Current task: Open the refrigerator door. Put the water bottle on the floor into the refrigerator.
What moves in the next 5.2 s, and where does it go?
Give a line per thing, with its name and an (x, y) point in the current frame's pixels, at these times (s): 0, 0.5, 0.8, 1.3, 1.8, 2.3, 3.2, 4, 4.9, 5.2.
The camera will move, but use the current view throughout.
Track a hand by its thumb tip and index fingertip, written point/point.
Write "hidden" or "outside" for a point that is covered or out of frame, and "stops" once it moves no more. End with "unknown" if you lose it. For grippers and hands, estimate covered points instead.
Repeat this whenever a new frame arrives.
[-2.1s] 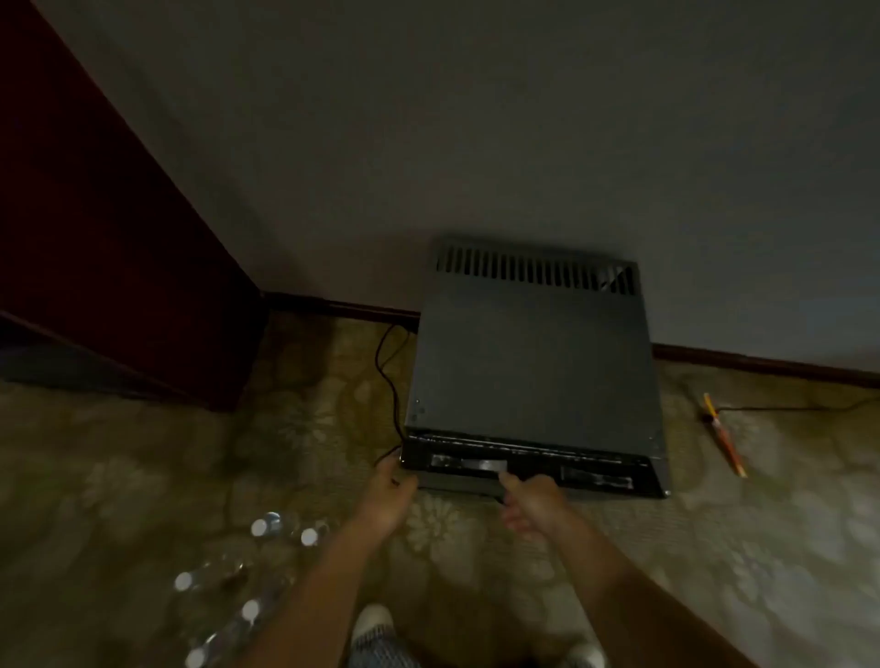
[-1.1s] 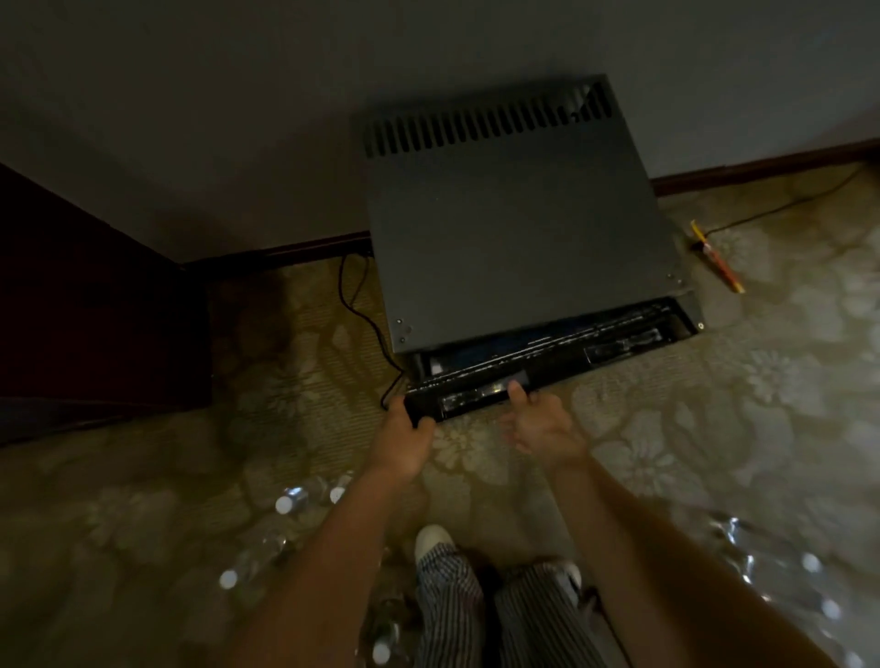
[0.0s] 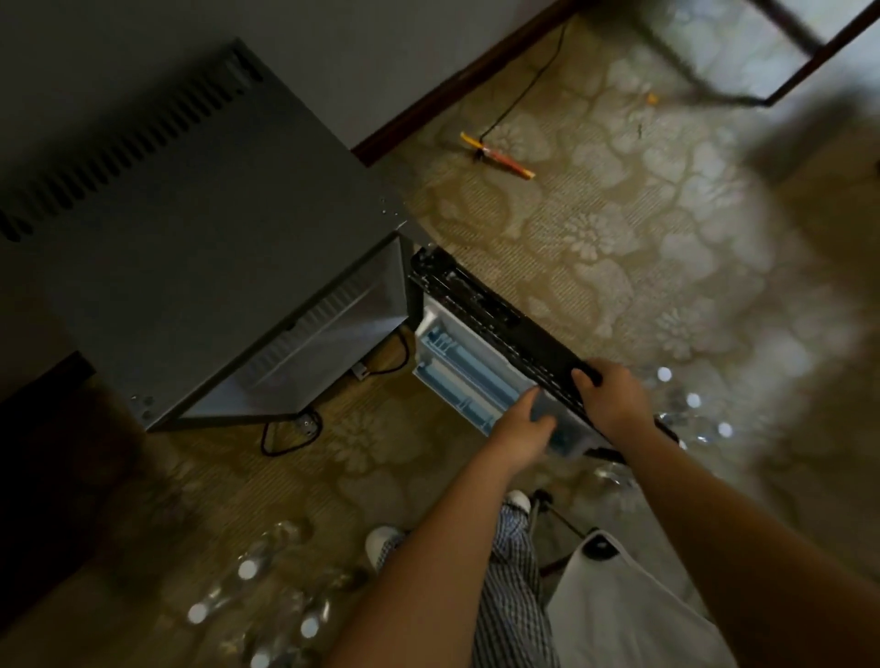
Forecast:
black mini fridge door: (529, 369) (553, 345) (469, 297) stops
clear water bottle with white cap: (316, 614) (316, 614) (316, 614) (316, 614) (316, 614) (316, 614) (316, 614) (316, 625) outside outside
left hand: (551, 411)/(541, 381) (447, 402)/(451, 398) (347, 447)/(357, 445) (307, 482)/(323, 488) (280, 455)/(286, 456) (248, 486)/(242, 487) outside (338, 624)/(301, 617) outside outside/(239, 658)
right hand: (577, 369)/(579, 373) (522, 354)/(533, 326) (390, 393)/(391, 397) (324, 440)/(329, 449) (292, 419)/(304, 419) (270, 450)/(271, 441) outside (310, 637)/(300, 628) outside outside

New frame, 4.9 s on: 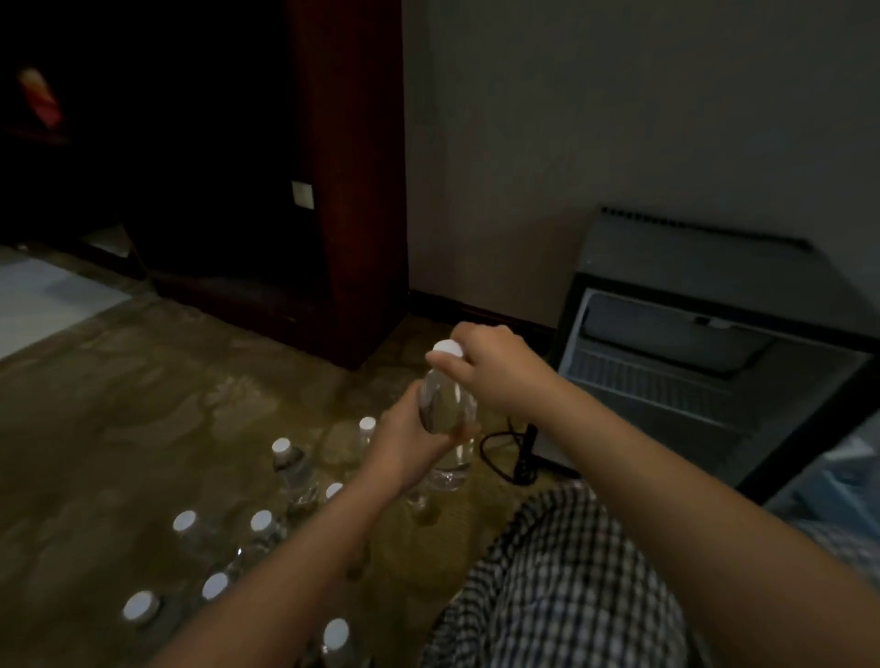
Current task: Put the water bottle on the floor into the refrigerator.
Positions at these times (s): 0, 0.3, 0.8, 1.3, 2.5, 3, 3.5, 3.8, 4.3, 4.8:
clear water bottle with white cap: (448, 417) (551, 342) (698, 325) (650, 391) (584, 403) (585, 386) (586, 369) (586, 369) hidden hidden
left hand: (478, 424)/(451, 382) (593, 348)/(553, 309) (736, 339)/(710, 297) (642, 401)/(637, 386) (574, 426)/(565, 410) unknown
right hand: (422, 350)/(451, 359) (541, 289)/(557, 276) (722, 260)/(704, 265) (643, 357)/(642, 358) unknown

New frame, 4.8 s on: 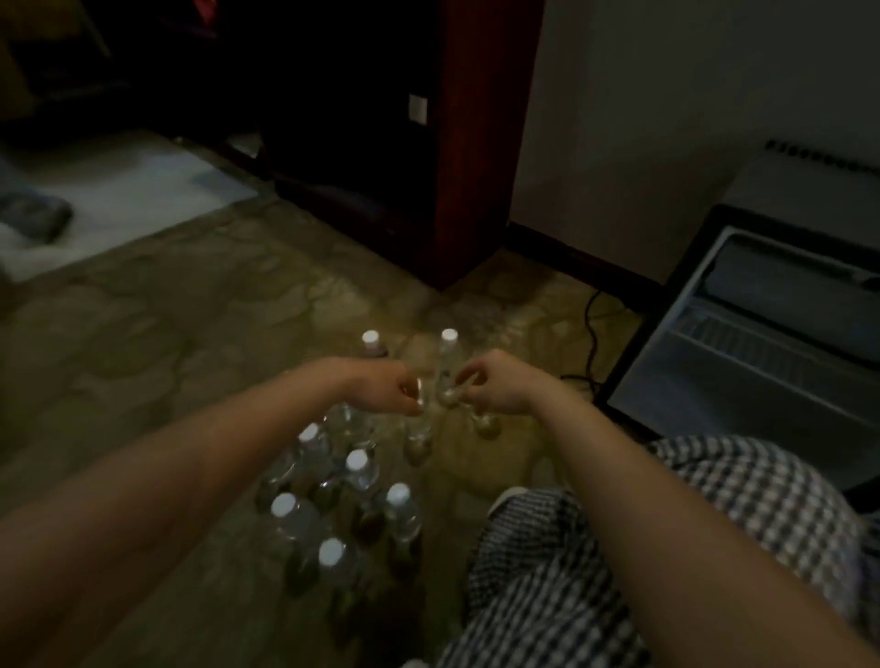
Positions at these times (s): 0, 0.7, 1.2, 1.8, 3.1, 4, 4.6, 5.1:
clear water bottle with white cap: (403, 514) (387, 511) (386, 508) (392, 441) (782, 315) (684, 373) (677, 362) (676, 348)
left hand: (424, 407)/(421, 407) (374, 525)/(387, 503) (380, 523)/(391, 494) (405, 475)/(415, 430) (772, 329)/(761, 316) (668, 405)/(663, 382) (659, 394)/(656, 366) (659, 388)/(646, 361)
right hand: (456, 391)/(453, 382) (394, 511)/(400, 499) (387, 497)/(392, 490) (380, 414)/(385, 408) (777, 276)/(770, 275) (670, 362)/(675, 361) (669, 361)/(674, 355) (670, 347)/(682, 338)

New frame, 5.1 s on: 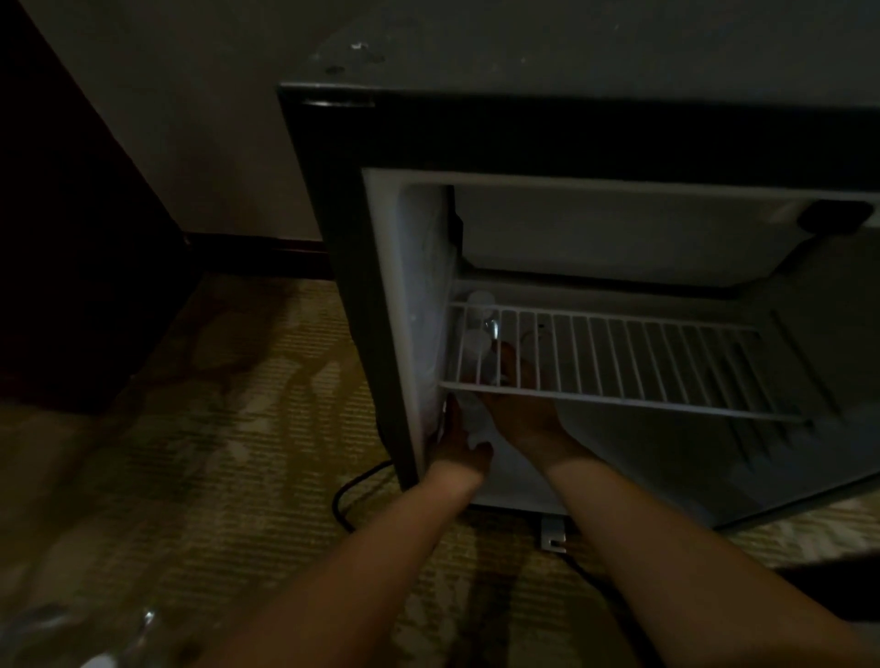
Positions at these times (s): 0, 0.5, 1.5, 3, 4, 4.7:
left hand: (482, 444)/(449, 396) (427, 465)/(434, 489) unknown
right hand: (468, 377)/(480, 346) (476, 463)/(478, 471) unknown

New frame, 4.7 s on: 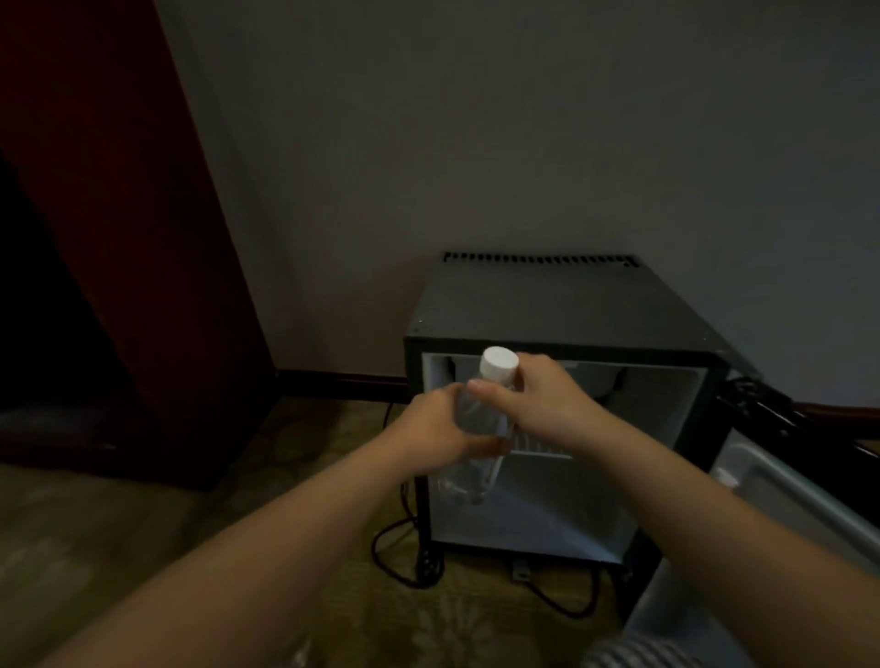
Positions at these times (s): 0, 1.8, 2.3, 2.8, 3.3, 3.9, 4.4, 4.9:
clear water bottle with white cap: (480, 427) (503, 468) (499, 451) (496, 437) stops
left hand: (513, 446)/(489, 395) (497, 467)/(489, 472) unknown
right hand: (464, 384)/(474, 386) (501, 456)/(512, 443) unknown

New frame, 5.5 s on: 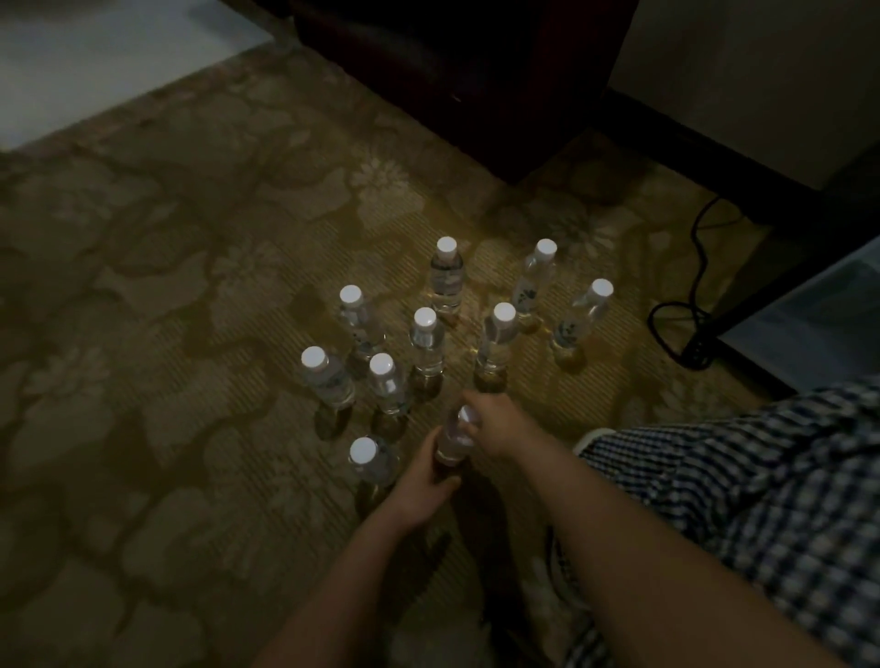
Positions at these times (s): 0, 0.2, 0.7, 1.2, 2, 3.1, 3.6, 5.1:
clear water bottle with white cap: (457, 437) (468, 439) (570, 395) outside outside (843, 341) (841, 328) hidden
left hand: (458, 481)/(452, 424) (480, 476)/(471, 417) (584, 418)/(593, 359) outside outside (865, 351)/(844, 313) (826, 346)/(818, 317) outside/(850, 271)
right hand: (461, 423)/(455, 409) (474, 415)/(466, 402) (595, 358)/(566, 328) outside outside (873, 317)/(879, 315) (868, 310)/(875, 308) outside

